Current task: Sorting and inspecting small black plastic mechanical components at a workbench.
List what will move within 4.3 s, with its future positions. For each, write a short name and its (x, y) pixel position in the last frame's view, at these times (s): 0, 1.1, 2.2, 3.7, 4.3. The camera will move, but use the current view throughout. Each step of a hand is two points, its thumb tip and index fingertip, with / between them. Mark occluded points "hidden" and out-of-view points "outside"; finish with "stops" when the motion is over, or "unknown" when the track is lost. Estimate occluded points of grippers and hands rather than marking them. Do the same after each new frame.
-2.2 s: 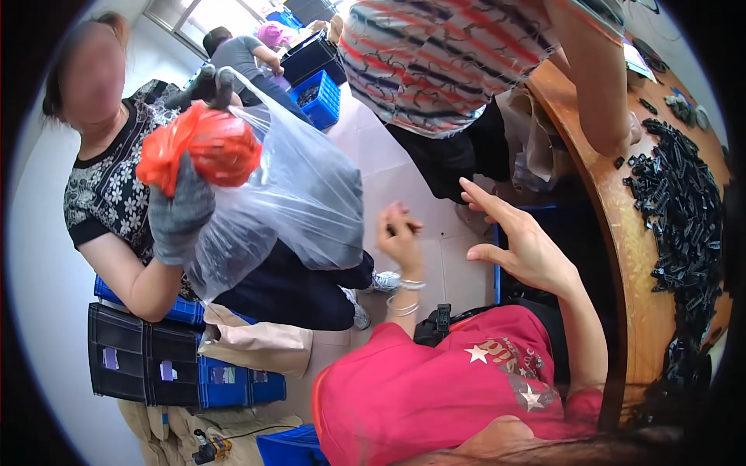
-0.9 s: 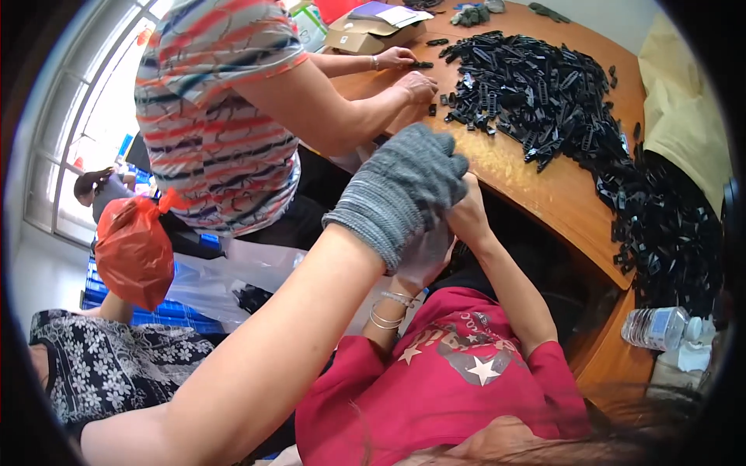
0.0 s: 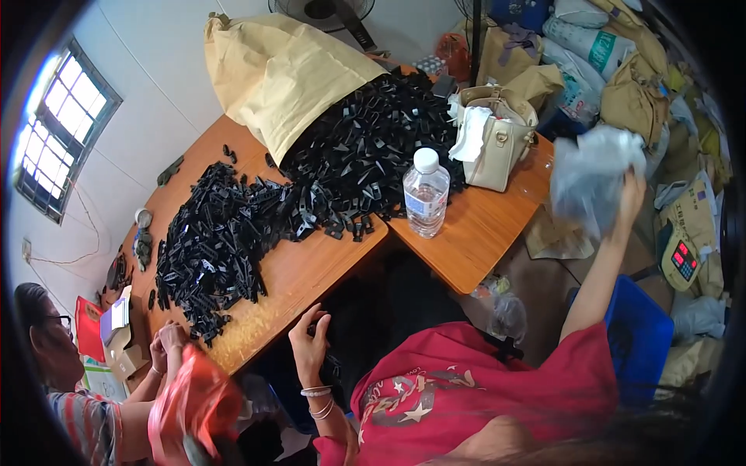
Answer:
small translucent plastic bag of parts: (592, 181) (542, 161) stops
knotted red plastic bag: (196, 405) (196, 405) (198, 93) hidden hidden
long black plastic clip body: (317, 324) (293, 322) hidden hidden hidden
left hand: (326, 318)/(319, 307) (295, 313)/(286, 305) (287, 296)/(288, 289) (266, 295)/(270, 292) (274, 295)/(278, 292)
right hand: (618, 159)/(612, 150) (294, 202)/(283, 198) (247, 1)/outside (487, 262)/(483, 257) (465, 288)/(461, 289)

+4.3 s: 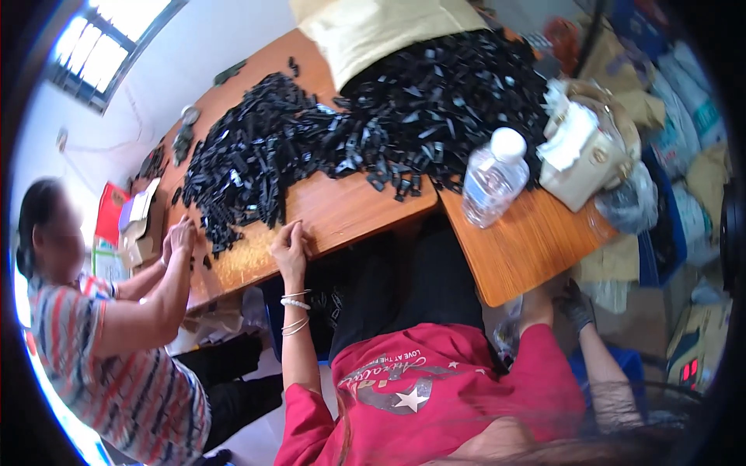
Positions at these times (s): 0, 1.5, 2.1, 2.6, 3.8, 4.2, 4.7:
long black plastic clip body: hidden hidden (308, 223) (320, 236) hidden hidden hidden
small black plastic clip cap: hidden hidden (342, 194) (351, 212) hidden hidden hidden
long black plastic clip body: hidden hidden hidden (314, 194) (314, 194) (317, 191) (315, 230)
small black plastic clip cap: hidden hidden hidden hidden (335, 195) (337, 208) (332, 222)
left hand: (297, 223)/(303, 220) (334, 163)/(331, 149) (325, 216)/(309, 213) (321, 245)/(311, 234) (301, 305)/(293, 295) (327, 213)/(322, 200) (320, 239)/(314, 227)
right hand: (494, 283)/(489, 281) (370, 176)/(360, 158) (348, 199)/(345, 189) (351, 217)/(348, 206) (344, 214)/(338, 205) (347, 209)/(341, 199) (343, 224)/(335, 214)

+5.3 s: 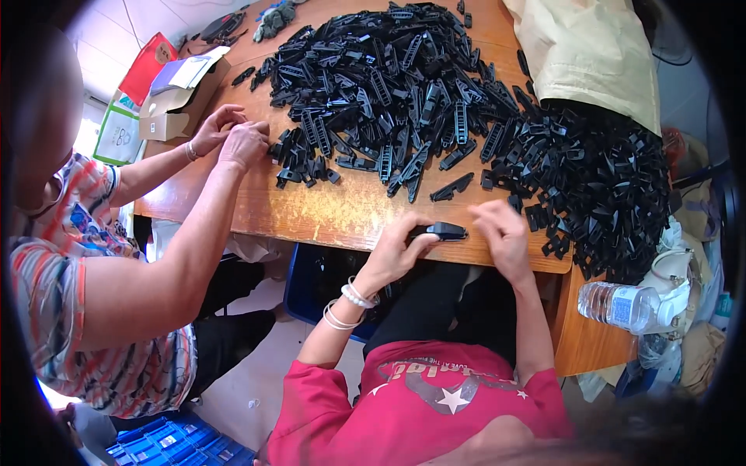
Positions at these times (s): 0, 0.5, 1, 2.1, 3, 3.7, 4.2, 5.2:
long black plastic clip body: (452, 188) (456, 182) (416, 232) hidden hidden hidden hidden hidden
small black plastic clip cap: (487, 179) (484, 179) (458, 208) hidden hidden hidden hidden hidden
long black plastic clip body: hidden hidden hidden (405, 172) (434, 204) (433, 202) (423, 208) hidden
small black plastic clip cap: hidden hidden hidden hidden (472, 175) (456, 207) (434, 206) hidden
left hand: (433, 230)/(428, 227) (457, 180)/(448, 169) (415, 235)/(409, 220) (409, 175)/(402, 161) (434, 205)/(425, 195) (420, 209)/(418, 196) (418, 211)/(417, 198) (402, 280)/(401, 276)
right hand: (479, 220)/(474, 206) (488, 182)/(479, 169) (458, 216)/(456, 201) (503, 199)/(515, 191) (470, 189)/(477, 181) (454, 217)/(454, 204) (436, 218)/(435, 206) (575, 369)/(583, 369)

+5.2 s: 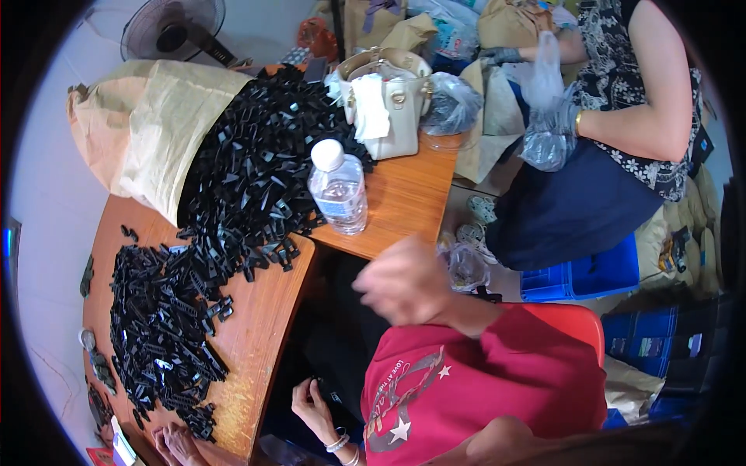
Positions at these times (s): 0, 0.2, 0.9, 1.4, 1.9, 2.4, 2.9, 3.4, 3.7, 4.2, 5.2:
long black plastic clip body: hidden hidden hidden hidden hidden hidden hidden (242, 345) (250, 353) (258, 350) hidden
small black plastic clip cap: hidden hidden hidden hidden hidden hidden hidden (233, 327) (233, 329) (250, 324) hidden
left hand: (313, 381)/(311, 380) (315, 356)/(311, 354) (314, 405)/(312, 404) unknown
right hand: (373, 285)/(371, 279) (536, 170)/(556, 168) (514, 196)/(482, 168) (262, 355)/(244, 368) (271, 398)/(267, 407) (279, 398)/(275, 406) (260, 330)/(256, 328) (246, 314)/(240, 310) (236, 336)/(227, 324) (256, 329)/(245, 325) (247, 302)/(243, 297)

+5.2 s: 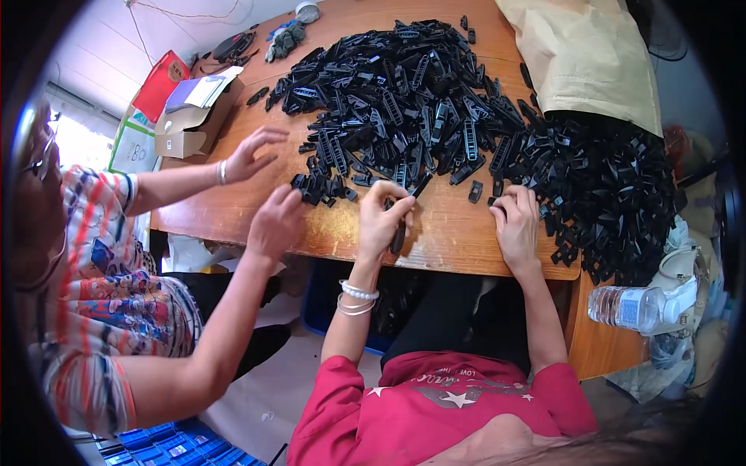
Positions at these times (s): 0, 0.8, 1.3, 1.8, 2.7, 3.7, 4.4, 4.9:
long black plastic clip body: (397, 231) (432, 233) (433, 237) hidden hidden hidden hidden hidden
small black plastic clip cap: (494, 203) (456, 230) (454, 233) hidden hidden hidden hidden hidden
small black plastic clip cap: (476, 192) (476, 192) (476, 192) (476, 192) (476, 228) hidden hidden hidden
long black plastic clip body: hidden (468, 169) (468, 169) (468, 169) (468, 169) (467, 168) (463, 222) (441, 255)
small black plastic clip cap: hidden (498, 190) (498, 190) (498, 190) (498, 190) (491, 198) (487, 220) (455, 255)
left hand: (409, 194)/(402, 198) (427, 242)/(423, 231) (427, 244)/(423, 235) (388, 295)/(381, 279) (431, 227)/(437, 212) (459, 183)/(455, 173) (449, 228)/(450, 218) (426, 259)/(430, 245)
right hand: (494, 208)/(498, 203) (456, 238)/(453, 221) (456, 240)/(452, 225) (488, 219)/(475, 203) (480, 238)/(483, 222) (493, 203)/(499, 187) (490, 226)/(489, 213) (466, 241)/(462, 230)

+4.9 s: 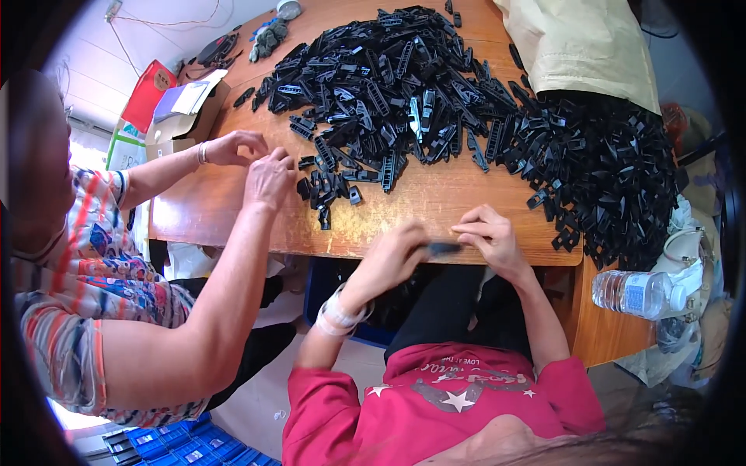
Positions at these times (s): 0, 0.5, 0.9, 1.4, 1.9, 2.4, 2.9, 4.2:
small black plastic clip cap: hidden hidden hidden hidden hidden hidden (554, 203) (516, 255)
heap of long black plastic parts: (385, 93) (385, 93) (384, 94) (378, 114) (393, 119) (395, 125) stops
left hand: (423, 253)/(427, 239) (455, 249)/(460, 225) (480, 216)/(485, 171) (485, 235)/(481, 188) (514, 277)/(505, 246) (408, 288)/(407, 284) (406, 290)/(400, 284) (482, 250)/(487, 233)
right hand: (464, 233)/(459, 221) (480, 78)/(481, 66) (436, 111)/(435, 91) (496, 61)/(504, 51) (465, 82)/(458, 75) (529, 152)/(520, 122) (563, 220)/(560, 202) (516, 263)/(519, 248)

